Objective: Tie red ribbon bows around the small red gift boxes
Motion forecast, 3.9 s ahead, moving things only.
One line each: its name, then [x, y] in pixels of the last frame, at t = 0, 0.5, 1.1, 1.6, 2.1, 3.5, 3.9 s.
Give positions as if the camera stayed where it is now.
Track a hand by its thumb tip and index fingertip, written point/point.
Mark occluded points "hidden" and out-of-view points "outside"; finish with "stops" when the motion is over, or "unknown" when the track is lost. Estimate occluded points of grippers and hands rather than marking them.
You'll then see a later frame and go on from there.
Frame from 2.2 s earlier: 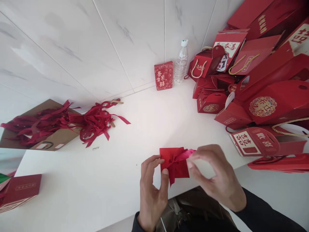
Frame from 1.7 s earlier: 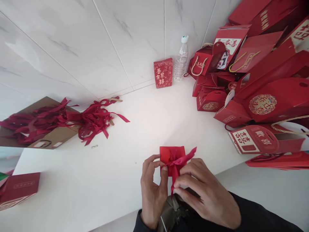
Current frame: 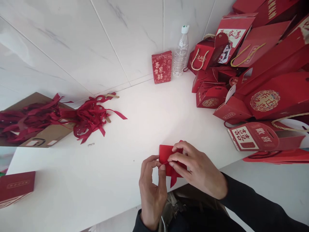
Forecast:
left hand: [162, 166]/[164, 167] [163, 170]/[164, 159] [166, 164]/[167, 162] [164, 169]/[163, 165] [167, 163]/[163, 149] [169, 157]/[157, 145] [149, 154]/[151, 150]
right hand: [174, 161]/[170, 161] [178, 172]/[170, 170] [183, 173]/[181, 176] [181, 161]/[178, 158] [178, 167]/[181, 165] [185, 168]/[183, 170] [192, 165]/[188, 159]

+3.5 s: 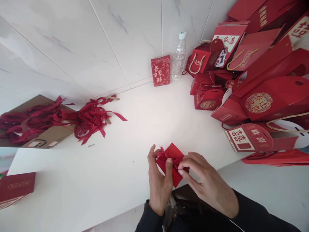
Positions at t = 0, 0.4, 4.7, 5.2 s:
small red gift box: [172, 165] [174, 164] outside [8, 203]
red ribbon bow: [169, 162] [174, 161] outside outside
left hand: [167, 158]/[155, 147] [147, 155]/[150, 151] [120, 134]/[120, 131] unknown
right hand: [183, 169]/[181, 171] [189, 165]/[185, 160] unknown

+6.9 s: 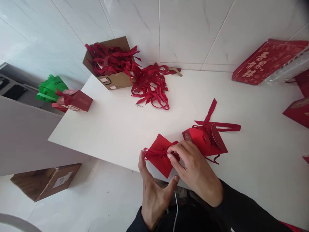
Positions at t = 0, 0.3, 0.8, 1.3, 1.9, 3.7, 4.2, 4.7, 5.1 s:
small red gift box: [161, 155] [161, 157] [161, 158] [160, 158] [160, 158] [162, 163] [87, 109] [91, 104] [91, 104]
red ribbon bow: [160, 153] [160, 155] [159, 158] [159, 158] [160, 156] [161, 160] [80, 104] [85, 93] [85, 93]
red satin ribbon: [215, 122] [215, 122] [215, 122] [215, 122] [215, 122] [215, 122] [215, 122] [215, 122] [219, 111]
left hand: [170, 171]/[143, 152] [153, 160]/[151, 150] [153, 163]/[155, 161] [156, 162]/[154, 154] [152, 157]/[158, 155] [168, 175]/[136, 168] [89, 112]/[75, 110] [106, 112]/[97, 111] [204, 152]/[192, 124]

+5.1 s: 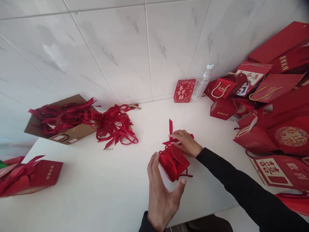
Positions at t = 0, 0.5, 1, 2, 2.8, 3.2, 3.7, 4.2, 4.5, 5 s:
red gift box with cord handles: [174, 162] [174, 162] [174, 162] [183, 177] [190, 171] [190, 171] [190, 171] [187, 175] stops
red satin ribbon: [172, 135] [190, 152] [184, 163] [195, 173] [241, 146] [216, 183] [198, 175] [203, 172] [203, 172] [195, 170]
left hand: [177, 175]/[158, 154] [171, 174]/[164, 154] [167, 154]/[169, 154] [180, 179]/[184, 170] [207, 194]/[221, 188] [208, 183]/[211, 180] [196, 175]/[196, 191] [181, 182]/[184, 172] [182, 182]/[185, 171] [182, 180]/[185, 178]
right hand: [175, 139]/[171, 139] [193, 153]/[192, 153] [191, 173]/[192, 179] [195, 174]/[199, 185] [253, 143]/[259, 156] [231, 187]/[238, 198] [208, 179]/[197, 165] [198, 172]/[205, 182] [196, 172]/[204, 180] [191, 171]/[185, 171]

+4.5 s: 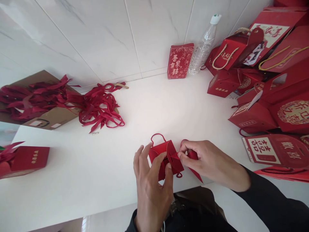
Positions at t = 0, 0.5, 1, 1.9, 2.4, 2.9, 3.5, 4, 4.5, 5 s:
red gift box with cord handles: [166, 159] [165, 161] [163, 163] [160, 164] [160, 164] [161, 164] [161, 165] [164, 162] [163, 161] [162, 160]
red satin ribbon: [184, 155] [175, 154] [172, 159] [162, 161] [159, 162] [156, 163] [155, 165] [135, 171] [150, 165] [147, 162]
left hand: [163, 164]/[166, 154] [162, 164]/[166, 161] [156, 171]/[146, 158] [154, 172]/[147, 160] [152, 169]/[151, 160] [152, 166]/[153, 161] [152, 164]/[155, 165] [105, 177]/[110, 180] unknown
right hand: [178, 154]/[185, 162] [170, 155]/[165, 155] [166, 156]/[167, 163] [159, 157]/[160, 164] [159, 158]/[161, 165] [161, 156]/[160, 163] [159, 159]/[158, 163] [176, 147]/[168, 142] [181, 152]/[185, 168] [184, 146]/[188, 158]

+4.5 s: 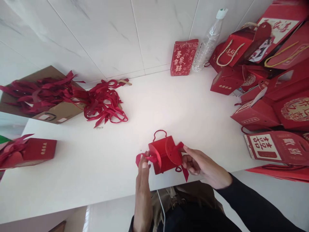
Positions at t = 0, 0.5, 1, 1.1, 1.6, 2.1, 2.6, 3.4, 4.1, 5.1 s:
red gift box with cord handles: [165, 155] [164, 152] [167, 152] [169, 152] [175, 154] [175, 154] [175, 154] [175, 154] [175, 154] [181, 153]
red satin ribbon: [152, 158] [150, 154] [159, 149] [163, 147] [160, 147] [171, 151] [163, 150] [165, 152] [172, 155] [175, 144]
right hand: [183, 146]/[186, 162] [186, 140]/[189, 152] [182, 144]/[179, 148] [181, 145]/[178, 149] [168, 152]/[160, 142] [188, 156]/[195, 162] [171, 146]/[166, 149] [173, 142]/[176, 145] [188, 144]/[203, 148] [185, 134]/[183, 139]

